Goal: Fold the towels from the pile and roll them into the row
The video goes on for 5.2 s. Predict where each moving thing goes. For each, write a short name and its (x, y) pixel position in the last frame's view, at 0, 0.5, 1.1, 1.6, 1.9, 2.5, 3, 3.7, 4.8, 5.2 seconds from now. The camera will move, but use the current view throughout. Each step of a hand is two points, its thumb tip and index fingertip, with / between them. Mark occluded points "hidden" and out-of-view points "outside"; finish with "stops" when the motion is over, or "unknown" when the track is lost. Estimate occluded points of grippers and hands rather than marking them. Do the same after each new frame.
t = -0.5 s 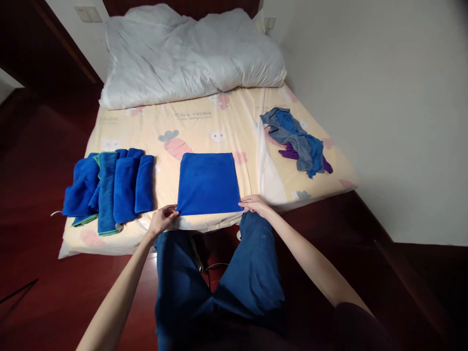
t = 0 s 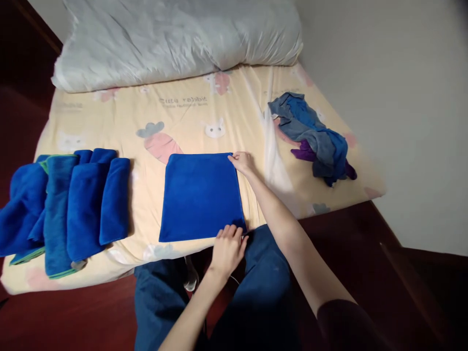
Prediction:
left hand: (244, 236)/(242, 237) (250, 235)/(255, 233) (173, 168)/(168, 169) (178, 158)/(173, 151) (175, 159)/(174, 154) (176, 154)/(176, 154) (176, 155)/(172, 154) (190, 160)/(187, 148) (167, 233)/(165, 226) (164, 235)/(161, 225)
right hand: (228, 157)/(231, 160) (234, 153)/(235, 156) (234, 154)/(235, 157) (234, 153)/(235, 157) (233, 153)/(234, 155) (231, 152)/(234, 155) (231, 149)/(233, 152) (215, 159)/(215, 147) (243, 220)/(245, 215) (244, 222)/(246, 217)

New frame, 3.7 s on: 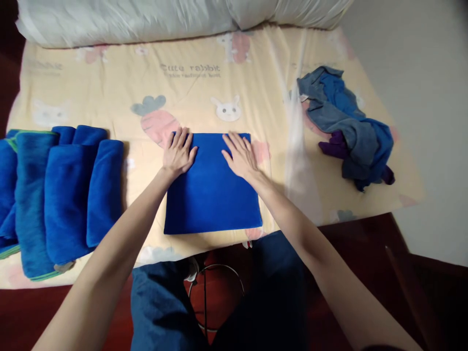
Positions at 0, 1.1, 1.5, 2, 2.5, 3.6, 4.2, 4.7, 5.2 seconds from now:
left hand: (198, 147)/(193, 131) (167, 237)/(164, 227) (164, 239)/(161, 225) (161, 244)/(164, 233) (251, 250)/(245, 246) (259, 229)/(263, 223) (193, 150)/(185, 133) (189, 165)/(186, 147) (186, 153)/(175, 143)
right hand: (228, 148)/(228, 132) (258, 227)/(260, 218) (257, 227)/(260, 221) (256, 231)/(260, 225) (250, 195)/(253, 196) (247, 137)/(251, 130) (235, 152)/(240, 136) (241, 173)/(246, 155) (245, 176)/(247, 159)

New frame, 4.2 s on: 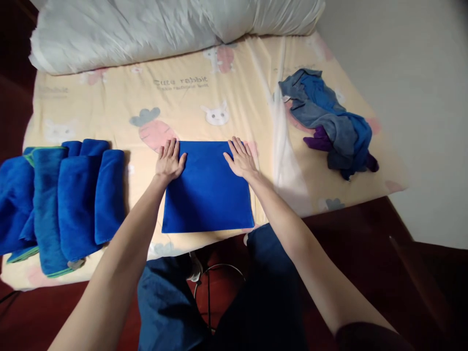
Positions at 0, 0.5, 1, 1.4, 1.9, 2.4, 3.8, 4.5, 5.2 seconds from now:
blue towel: (208, 186) (208, 186) (206, 187) (208, 185) (208, 186) (209, 187) (206, 195) (205, 198) (206, 199)
left hand: (185, 154)/(178, 140) (183, 168)/(179, 153) (180, 157)/(169, 150) (176, 150)/(173, 144) (178, 155)/(176, 152) (172, 154)/(174, 151) (165, 251)/(169, 233) (164, 249)/(176, 236) (164, 245)/(170, 233)
right hand: (224, 154)/(228, 139) (231, 172)/(234, 155) (234, 174)/(235, 159) (234, 173)/(235, 158) (234, 173)/(235, 158) (234, 174)/(234, 159) (254, 236)/(246, 223) (251, 231)/(242, 228) (254, 233)/(244, 222)

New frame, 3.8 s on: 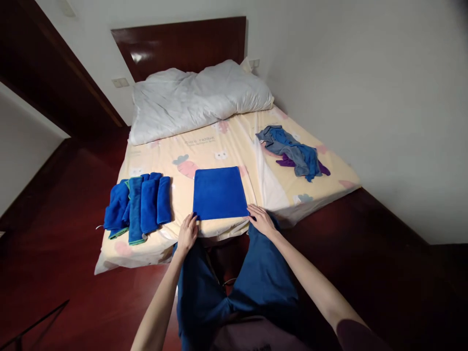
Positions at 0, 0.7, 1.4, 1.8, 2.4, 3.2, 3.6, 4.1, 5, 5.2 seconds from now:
left hand: (196, 228)/(199, 217) (196, 226)/(203, 220) (196, 224)/(199, 219) (196, 220)/(198, 219) (194, 217)/(196, 218) (195, 215)/(196, 216) (196, 214)/(197, 215) (195, 214)/(196, 215) (194, 216)/(195, 215) (196, 220)/(201, 216)
right hand: (250, 216)/(245, 209) (249, 216)/(244, 215) (251, 216)/(244, 210) (247, 211)/(243, 208) (247, 207)/(252, 213) unknown

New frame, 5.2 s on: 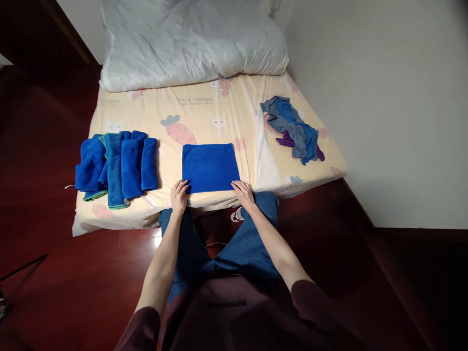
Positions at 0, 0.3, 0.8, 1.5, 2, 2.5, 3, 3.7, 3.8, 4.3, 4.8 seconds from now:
right hand: (235, 190)/(229, 184) (238, 191)/(231, 184) (238, 187)/(231, 181) (244, 190)/(237, 186) (242, 182)/(243, 187) (243, 180)/(243, 186) (241, 179)/(241, 183) (241, 179)/(241, 182) stops

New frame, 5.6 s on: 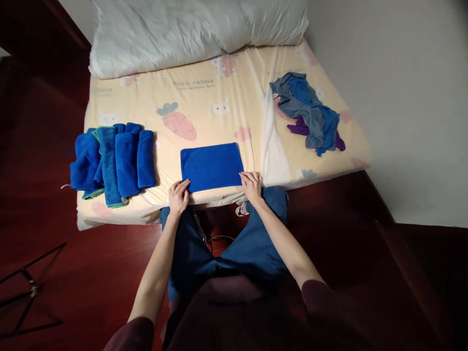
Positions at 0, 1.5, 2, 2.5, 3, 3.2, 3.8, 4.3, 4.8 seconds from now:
left hand: (188, 189)/(191, 181) (184, 188)/(182, 185) (182, 187)/(179, 184) (183, 187)/(180, 183) (184, 187)/(181, 183) (184, 187)/(181, 183) (184, 189)/(188, 185) stops
right hand: (243, 178)/(238, 174) (245, 179)/(245, 180) (244, 178)/(246, 176) (244, 178)/(247, 175) (243, 179)/(248, 174) (243, 179)/(247, 174) (245, 179)/(240, 177) (244, 185)/(239, 173) (246, 182)/(238, 173)

